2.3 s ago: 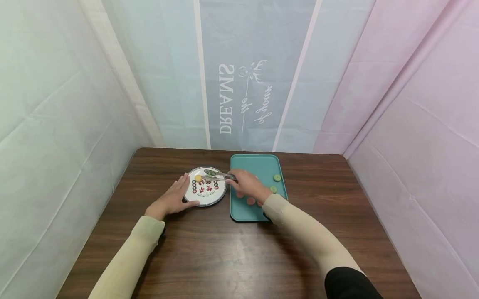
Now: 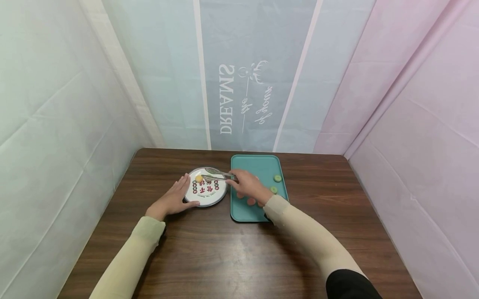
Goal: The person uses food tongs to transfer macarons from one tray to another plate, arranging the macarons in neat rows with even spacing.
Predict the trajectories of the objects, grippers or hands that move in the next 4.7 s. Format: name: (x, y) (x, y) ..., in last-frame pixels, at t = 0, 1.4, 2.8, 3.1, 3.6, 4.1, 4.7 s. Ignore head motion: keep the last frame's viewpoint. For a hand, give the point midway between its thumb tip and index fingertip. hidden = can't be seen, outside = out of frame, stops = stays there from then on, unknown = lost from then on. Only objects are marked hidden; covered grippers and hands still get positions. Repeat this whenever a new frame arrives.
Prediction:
metal food tongs: (219, 175) (233, 173) (252, 178) (258, 180) (265, 181) stops
right hand: (229, 179) (243, 179) (263, 185) (268, 187) (275, 187) stops

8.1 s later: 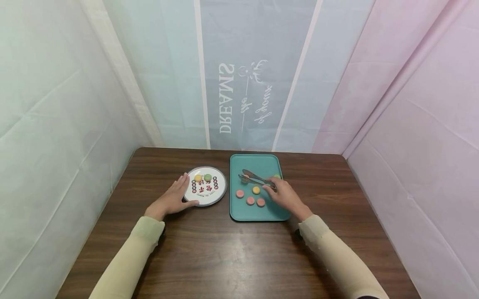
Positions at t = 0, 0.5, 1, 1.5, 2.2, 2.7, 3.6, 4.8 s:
metal food tongs: (256, 179) (253, 179) (250, 178) (246, 178) (239, 177) (235, 177) (230, 176) (225, 176)
pink macaron: (247, 175) (243, 175) (239, 174) (235, 175) (228, 175) (225, 175) (219, 175) (215, 175)
right hand: (267, 185) (264, 185) (260, 185) (256, 184) (249, 184) (245, 183) (240, 182) (236, 182)

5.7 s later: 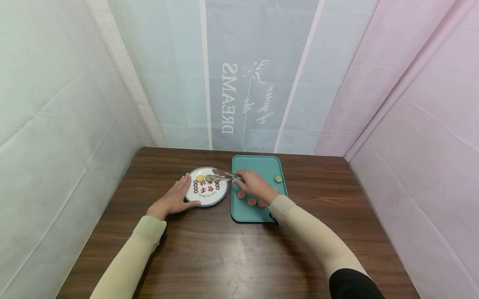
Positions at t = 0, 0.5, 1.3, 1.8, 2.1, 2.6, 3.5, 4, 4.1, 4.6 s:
metal food tongs: (227, 176) (227, 176) (228, 175) (228, 175) (228, 176) (229, 176) (232, 173) (238, 174) (238, 174) (244, 177)
right hand: (236, 182) (237, 182) (237, 180) (238, 181) (238, 180) (238, 181) (243, 178) (249, 180) (250, 182) (253, 184)

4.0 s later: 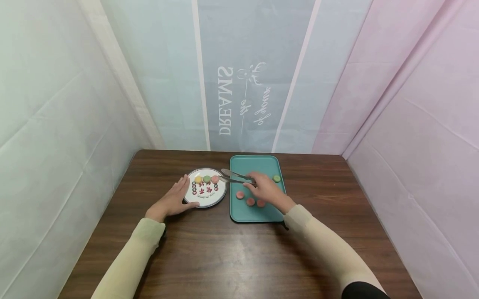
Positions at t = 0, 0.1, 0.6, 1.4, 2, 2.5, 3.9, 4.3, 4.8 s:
metal food tongs: (236, 177) (237, 178) (242, 180) (247, 186) (251, 190) (253, 194) stops
right hand: (247, 183) (248, 185) (252, 187) (257, 193) (260, 197) (263, 201) stops

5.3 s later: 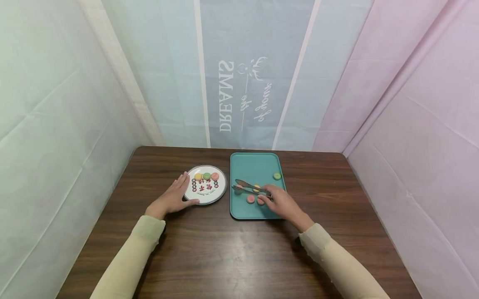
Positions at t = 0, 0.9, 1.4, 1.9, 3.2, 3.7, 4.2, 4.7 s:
metal food tongs: (251, 189) (247, 187) (244, 187) (239, 184) (229, 179) (225, 179) (221, 178) (218, 179)
pink macaron: (239, 186) (235, 184) (232, 184) (227, 183) (218, 178) (213, 176) (210, 177) (207, 179)
right hand: (262, 196) (257, 193) (254, 192) (250, 191) (241, 186) (235, 184) (232, 185) (229, 183)

